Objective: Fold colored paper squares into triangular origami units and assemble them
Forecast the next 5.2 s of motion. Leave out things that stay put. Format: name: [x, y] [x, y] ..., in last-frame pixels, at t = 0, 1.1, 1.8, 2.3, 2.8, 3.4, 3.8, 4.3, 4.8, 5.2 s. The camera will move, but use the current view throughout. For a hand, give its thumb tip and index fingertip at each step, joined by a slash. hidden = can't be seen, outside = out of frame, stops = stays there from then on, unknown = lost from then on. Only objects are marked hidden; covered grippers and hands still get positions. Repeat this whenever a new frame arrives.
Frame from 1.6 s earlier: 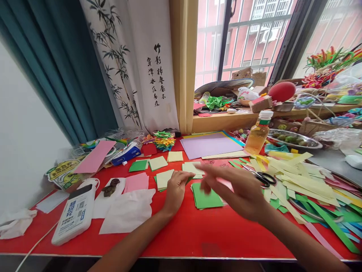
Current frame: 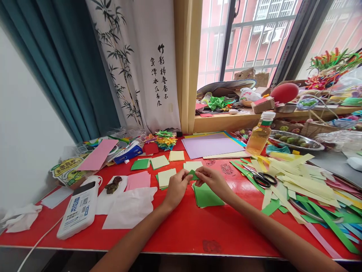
left hand: [192, 175]/[191, 181] [192, 173]/[190, 170] [191, 172]/[193, 171] [192, 173]/[193, 173] [193, 175]/[192, 175] [192, 176]/[193, 172] [196, 179]/[198, 170] [195, 177]/[197, 168] [195, 179]/[201, 168] [192, 175]/[194, 171]
right hand: [196, 173]/[196, 176] [199, 171]/[197, 168] [200, 170]/[196, 169] [198, 173]/[197, 172] [198, 175]/[197, 173] [198, 172]/[196, 167] [197, 172]/[196, 178] [197, 174]/[193, 177] [198, 175]/[192, 178] [195, 176]/[190, 179]

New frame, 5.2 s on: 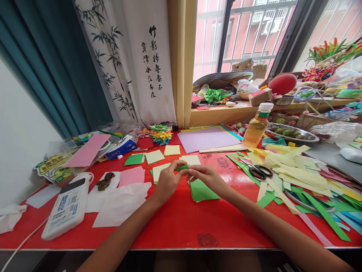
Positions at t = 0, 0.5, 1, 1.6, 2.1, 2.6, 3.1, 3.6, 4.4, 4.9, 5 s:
small folded green origami unit: [183, 168] [185, 168] [187, 165] [187, 165] [189, 166] [188, 167] [189, 175] [189, 181] [187, 174] [190, 170] [191, 171]
left hand: [187, 170]/[189, 165] [184, 166]/[187, 160] [183, 169]/[189, 159] [182, 168]/[187, 160] [185, 166]/[186, 169] [187, 168]/[186, 169] [189, 172]/[189, 176] [188, 175]/[187, 181] [184, 169]/[188, 173] [187, 172]/[190, 168] [188, 172]/[190, 169]
right hand: [190, 170]/[184, 174] [190, 170]/[183, 171] [192, 166]/[188, 170] [190, 169]/[189, 176] [191, 169]/[192, 174] [190, 171]/[192, 177] [190, 176]/[192, 183] [188, 180]/[191, 188] [210, 163]/[209, 173] unknown

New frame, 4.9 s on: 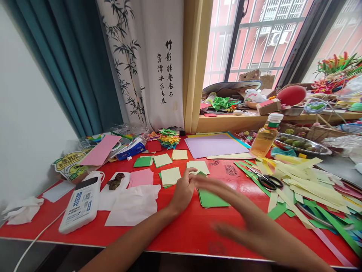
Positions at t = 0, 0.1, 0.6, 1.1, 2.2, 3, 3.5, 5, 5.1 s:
small folded green origami unit: [201, 175] [202, 176] [218, 158] [225, 168] stops
green paper square: [213, 199] [213, 199] [213, 199] [214, 194] [204, 170] [203, 170] [203, 171] [205, 194] [205, 194]
left hand: [198, 177]/[200, 173] [198, 177]/[201, 174] [198, 178]/[201, 174] [213, 208]/[213, 190] [198, 174]/[200, 177] [200, 175]/[196, 167] [200, 175]/[197, 169] [201, 177]/[200, 180] [201, 176]/[200, 180]

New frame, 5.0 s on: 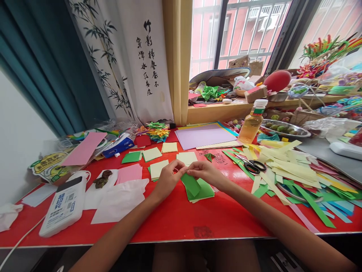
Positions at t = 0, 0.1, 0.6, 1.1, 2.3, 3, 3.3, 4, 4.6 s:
green paper square: [191, 184] [191, 184] [173, 169] [187, 182] [188, 178] [189, 171] [187, 170] [193, 172] [194, 172]
left hand: [187, 167]/[186, 171] [186, 166]/[185, 171] [167, 155]/[164, 161] [181, 162]/[182, 159] [185, 166]/[185, 164] [181, 164]/[179, 160] [178, 163]/[177, 162] [184, 173]/[189, 171] [186, 175]/[191, 171]
right hand: [187, 171]/[189, 175] [186, 172]/[189, 177] [187, 171]/[185, 161] [188, 173]/[179, 161] [187, 186]/[183, 158] [194, 169]/[190, 154] [191, 165]/[185, 164] [191, 163]/[188, 165] [192, 164]/[188, 166]

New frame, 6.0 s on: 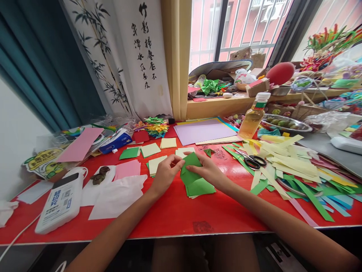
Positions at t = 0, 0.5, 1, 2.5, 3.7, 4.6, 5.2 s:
green paper square: [191, 168] [195, 162] [191, 166] [190, 170] [191, 174] [187, 155] [181, 154]
left hand: [183, 161]/[184, 165] [186, 164]/[185, 168] [183, 159]/[184, 162] [182, 159]/[182, 161] [183, 160]/[184, 163] [176, 156]/[177, 158] [186, 165]/[188, 168]
right hand: [188, 166]/[183, 154] [193, 160]/[190, 152] [189, 161]/[186, 150] [191, 160]/[185, 157] [190, 161]/[185, 160] [192, 155]/[187, 154] [190, 158]/[187, 159]

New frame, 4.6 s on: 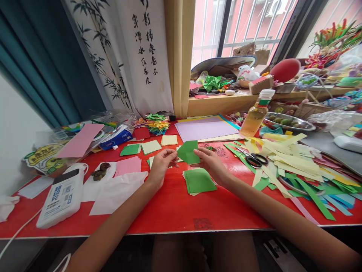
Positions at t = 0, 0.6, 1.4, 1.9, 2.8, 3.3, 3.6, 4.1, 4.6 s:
green paper square: [188, 153] [183, 152] [187, 151] [188, 153] [188, 165] [194, 167] [194, 168] [193, 168] [193, 171]
left hand: [178, 153]/[178, 155] [188, 162]/[189, 165] [189, 160]/[187, 163] [186, 158]/[187, 167] [182, 157]/[183, 157] [185, 167]/[193, 162] [184, 169]/[195, 162] [186, 169]/[195, 162] [190, 164]/[193, 165]
right hand: [194, 152]/[189, 151] [192, 155]/[189, 157] [190, 158]/[189, 162] [189, 159]/[190, 164] [190, 159]/[191, 165] [195, 154]/[194, 161] [195, 154]/[193, 161] [194, 155]/[193, 161] [193, 160]/[191, 165]

